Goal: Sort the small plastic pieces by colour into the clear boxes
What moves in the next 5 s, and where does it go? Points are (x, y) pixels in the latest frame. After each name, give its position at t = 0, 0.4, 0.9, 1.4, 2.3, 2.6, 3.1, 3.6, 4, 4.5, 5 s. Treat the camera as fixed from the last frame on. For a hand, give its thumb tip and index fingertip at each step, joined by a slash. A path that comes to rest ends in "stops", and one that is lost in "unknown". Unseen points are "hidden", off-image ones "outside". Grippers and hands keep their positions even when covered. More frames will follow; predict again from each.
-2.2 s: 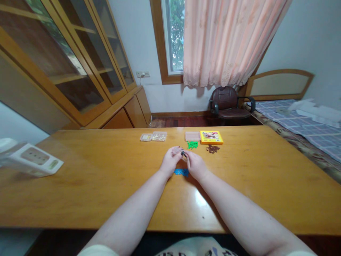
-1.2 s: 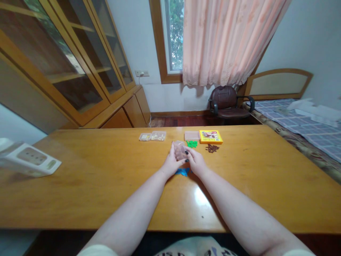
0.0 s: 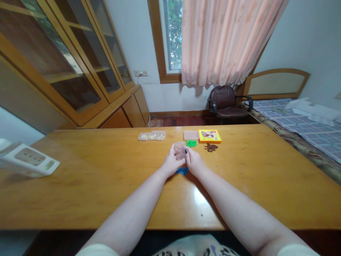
small blue plastic piece: hidden hidden hidden hidden (171, 169) (171, 169) (171, 169) (171, 169) (172, 166) (173, 164) (174, 161)
left hand: (188, 159)/(177, 143) (180, 152)/(174, 143) (181, 151)/(176, 147) (182, 157)/(178, 145) (178, 158)/(177, 146) (170, 152)/(168, 147) (172, 155)/(171, 151) (170, 170)/(168, 168) (168, 167)/(168, 169) (168, 164)/(167, 168) (171, 161)/(171, 162)
right hand: (186, 153)/(181, 148) (183, 156)/(177, 148) (184, 156)/(178, 150) (196, 143)/(190, 144) (194, 142)/(191, 146) (193, 144)/(191, 143) (185, 153)/(186, 158) (193, 173)/(193, 169) (195, 173)/(192, 171) (194, 172)/(191, 173) (193, 168)/(190, 170)

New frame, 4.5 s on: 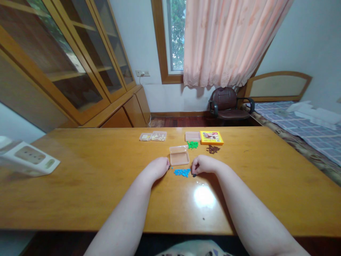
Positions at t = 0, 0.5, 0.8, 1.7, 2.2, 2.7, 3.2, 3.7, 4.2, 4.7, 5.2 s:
left hand: (169, 165)/(168, 169) (173, 162)/(172, 163) (170, 169)/(172, 170) (169, 170)/(168, 172) (168, 169)/(168, 170) (173, 169)/(174, 169) (173, 171)/(172, 172) (174, 161)/(173, 163) (174, 171)/(174, 171) (174, 168)/(173, 170) (175, 166)/(175, 166)
right hand: (196, 174)/(192, 174) (194, 169)/(192, 171) (188, 160)/(186, 160) (192, 171)/(189, 171) (189, 164)/(188, 163) (192, 170)/(190, 171) (188, 161)/(187, 161) (191, 170)/(186, 170) (189, 166)/(188, 168) (197, 153)/(198, 156) (201, 165)/(199, 164)

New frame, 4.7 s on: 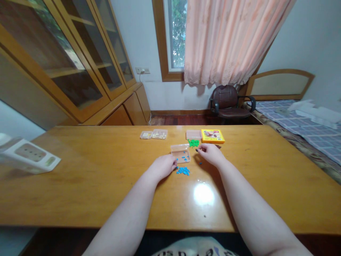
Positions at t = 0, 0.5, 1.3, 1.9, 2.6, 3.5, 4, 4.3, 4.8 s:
right hand: (198, 151)/(199, 154) (202, 164)/(201, 163) (191, 168)/(190, 167) (192, 170)/(190, 170) (191, 167)/(192, 169) (190, 160)/(189, 161) (189, 166)/(186, 167) (189, 167)/(185, 168) (188, 169)/(184, 169)

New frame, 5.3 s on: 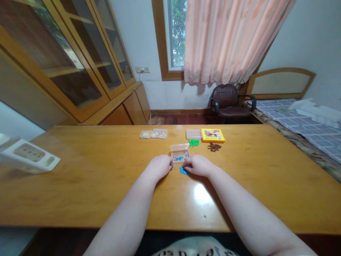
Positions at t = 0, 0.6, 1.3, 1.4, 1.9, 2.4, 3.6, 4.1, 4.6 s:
left hand: (171, 167)/(170, 167) (174, 166)/(172, 168) (170, 169)/(170, 169) (171, 169)/(171, 170) (175, 161)/(175, 162) (178, 167)/(180, 168) (178, 168)/(180, 170) (179, 168)/(179, 170) (178, 163)/(179, 162)
right hand: (186, 168)/(184, 169) (186, 169)/(185, 169) (185, 167)/(185, 167) (185, 163)/(185, 163) (189, 166)/(188, 166) (189, 166)/(189, 167) (189, 165)/(188, 168) (187, 160)/(186, 159) (192, 167)/(191, 168)

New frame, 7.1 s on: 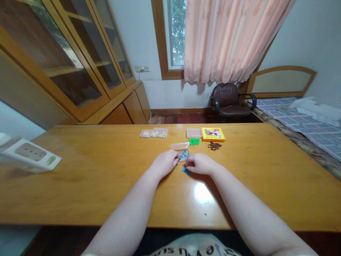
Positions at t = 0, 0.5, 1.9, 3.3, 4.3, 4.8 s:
left hand: (178, 159)/(178, 160) (184, 171)/(185, 168) (183, 170)/(183, 168) (176, 166)/(174, 165) (176, 167)/(175, 167) (177, 168)/(175, 168)
right hand: (188, 169)/(187, 169) (189, 172)/(188, 172) (187, 172)/(186, 172) (187, 168)/(187, 169) (187, 168)/(184, 169) (187, 160)/(186, 161)

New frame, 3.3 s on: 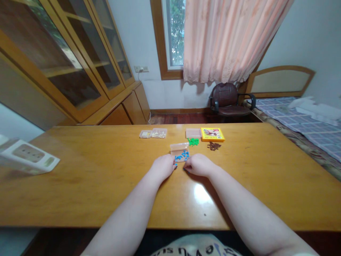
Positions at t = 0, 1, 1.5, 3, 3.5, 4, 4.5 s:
small blue plastic piece: hidden hidden (189, 172) (188, 171) (187, 167) (186, 165) hidden
left hand: (175, 167)/(173, 166) (175, 168)/(174, 167) (176, 169)/(175, 169) (176, 170)/(175, 171) (177, 169)/(179, 167) (179, 170)/(180, 167) (179, 169)/(179, 170)
right hand: (187, 168)/(186, 170) (186, 168)/(183, 169) (186, 161)/(185, 161) (191, 171)/(189, 171) (190, 167)/(189, 167) (188, 167)/(185, 167) (188, 166)/(185, 167)

